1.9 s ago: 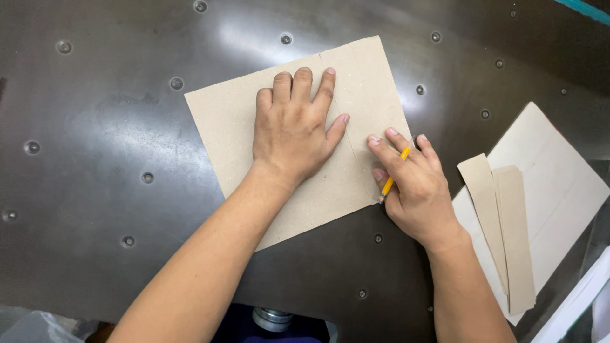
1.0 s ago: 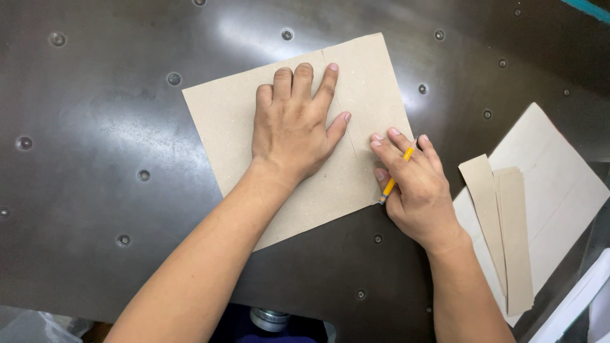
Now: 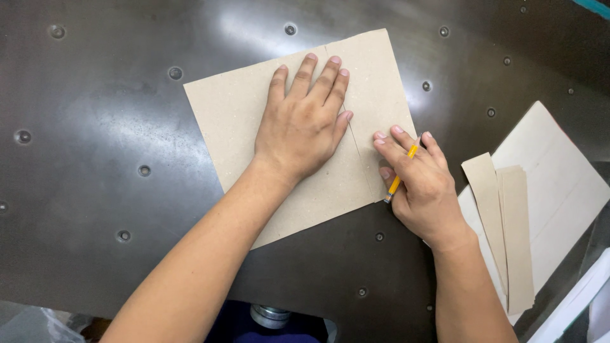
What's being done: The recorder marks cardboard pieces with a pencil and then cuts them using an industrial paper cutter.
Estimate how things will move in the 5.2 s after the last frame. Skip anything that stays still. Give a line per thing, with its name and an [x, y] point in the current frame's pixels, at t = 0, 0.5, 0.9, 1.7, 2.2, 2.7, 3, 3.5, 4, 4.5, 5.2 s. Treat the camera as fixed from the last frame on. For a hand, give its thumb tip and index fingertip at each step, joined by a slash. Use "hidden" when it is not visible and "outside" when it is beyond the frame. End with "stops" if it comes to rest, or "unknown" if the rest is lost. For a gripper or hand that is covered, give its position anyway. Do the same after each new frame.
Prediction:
yellow pencil: [402, 170] [405, 171] [416, 169] stops
left hand: [348, 113]/[342, 71] [351, 118]/[347, 72] [360, 135]/[345, 75] [363, 132]/[347, 74] [362, 132]/[346, 76] [357, 125]/[345, 73] [358, 124]/[345, 74] stops
right hand: [386, 167]/[377, 142] [388, 166]/[378, 142] [387, 179]/[385, 147] [394, 170]/[387, 147] [390, 171]/[388, 144] stops

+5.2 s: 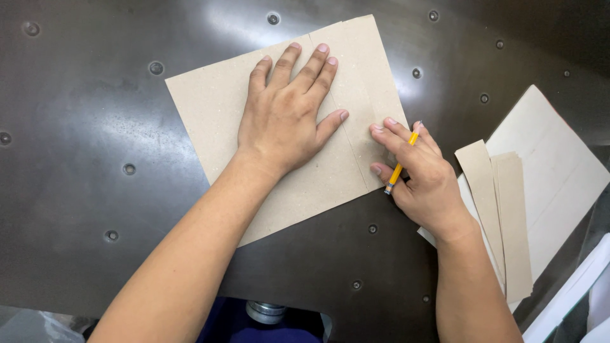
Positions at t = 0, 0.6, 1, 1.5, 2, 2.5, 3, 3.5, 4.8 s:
large tan cardboard sheet: [295, 125] [296, 125] [296, 125] [293, 134] [295, 129] [295, 128] [284, 116] [287, 124] [289, 123]
yellow pencil: [403, 158] [405, 158] [405, 158] [430, 91] [377, 15] [377, 17] [429, 128] [420, 169] [406, 158]
tan cardboard strip: [354, 107] [355, 107] [356, 107] [344, 115] [351, 111] [352, 112] [345, 101] [349, 117] [375, 111]
left hand: [345, 113]/[330, 60] [346, 113]/[329, 60] [345, 114]/[331, 59] [344, 119]/[326, 56] [344, 114]/[332, 55] [346, 115]/[337, 57] [358, 149]/[326, 51] [368, 167]/[332, 68] [366, 135]/[335, 58]
right hand: [373, 165]/[375, 133] [374, 165]/[376, 132] [374, 165]/[376, 132] [396, 78]/[388, 86] [347, 6]/[354, 22] [346, 8]/[355, 24] [397, 125]/[399, 134] [391, 162]/[398, 168] [377, 170]/[388, 142]

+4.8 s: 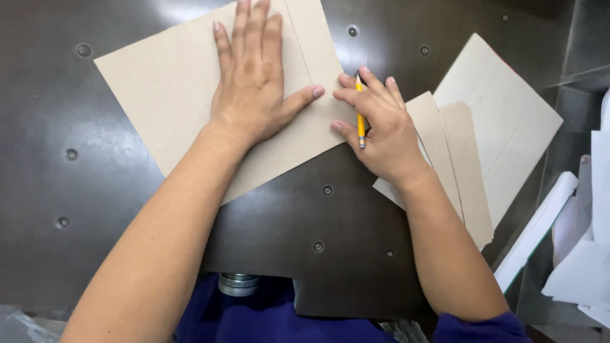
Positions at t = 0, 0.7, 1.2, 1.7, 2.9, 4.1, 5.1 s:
yellow pencil: [360, 111] [365, 110] [367, 117] [366, 115] [362, 117] [362, 119] [513, 93]
tan cardboard strip: [322, 65] [325, 65] [321, 58] [323, 59] [319, 57] [321, 60] [405, 45]
left hand: [319, 93]/[273, 13] [309, 89]/[302, 39] [311, 82]/[303, 27] [312, 83]/[297, 25] [311, 81]/[296, 21] [311, 82]/[297, 22] [295, 82]/[292, 43]
right hand: [335, 127]/[340, 95] [344, 118]/[343, 95] [340, 128]/[342, 100] [342, 122]/[342, 96] [339, 121]/[338, 99] [340, 123]/[339, 102] [469, 93]/[495, 70]

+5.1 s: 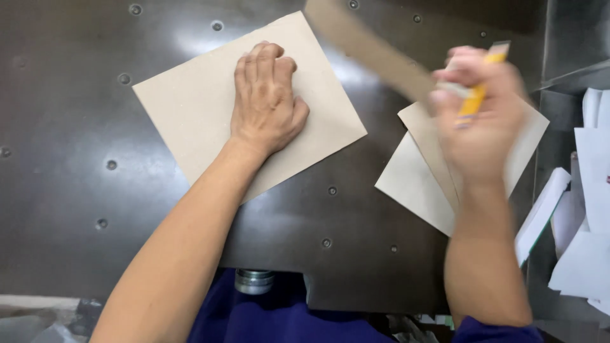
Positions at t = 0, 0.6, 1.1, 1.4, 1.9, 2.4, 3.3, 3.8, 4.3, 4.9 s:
large tan cardboard sheet: [253, 107] [248, 123] [232, 77] outside outside outside outside stops
yellow pencil: [479, 88] [495, 148] stops
tan cardboard strip: [379, 57] [451, 194] stops
left hand: [295, 97]/[290, 65] [297, 112]/[294, 85] [289, 61]/[266, 28] outside outside outside [204, 7]/outside [201, 6]/outside [201, 1]/outside outside
right hand: [441, 91]/[456, 69] [509, 185]/[514, 145] [220, 191]/[238, 159] [283, 61]/[302, 40] outside outside [393, 293]/[379, 279] [376, 275]/[376, 261] [368, 272]/[356, 260] [366, 273]/[358, 257]

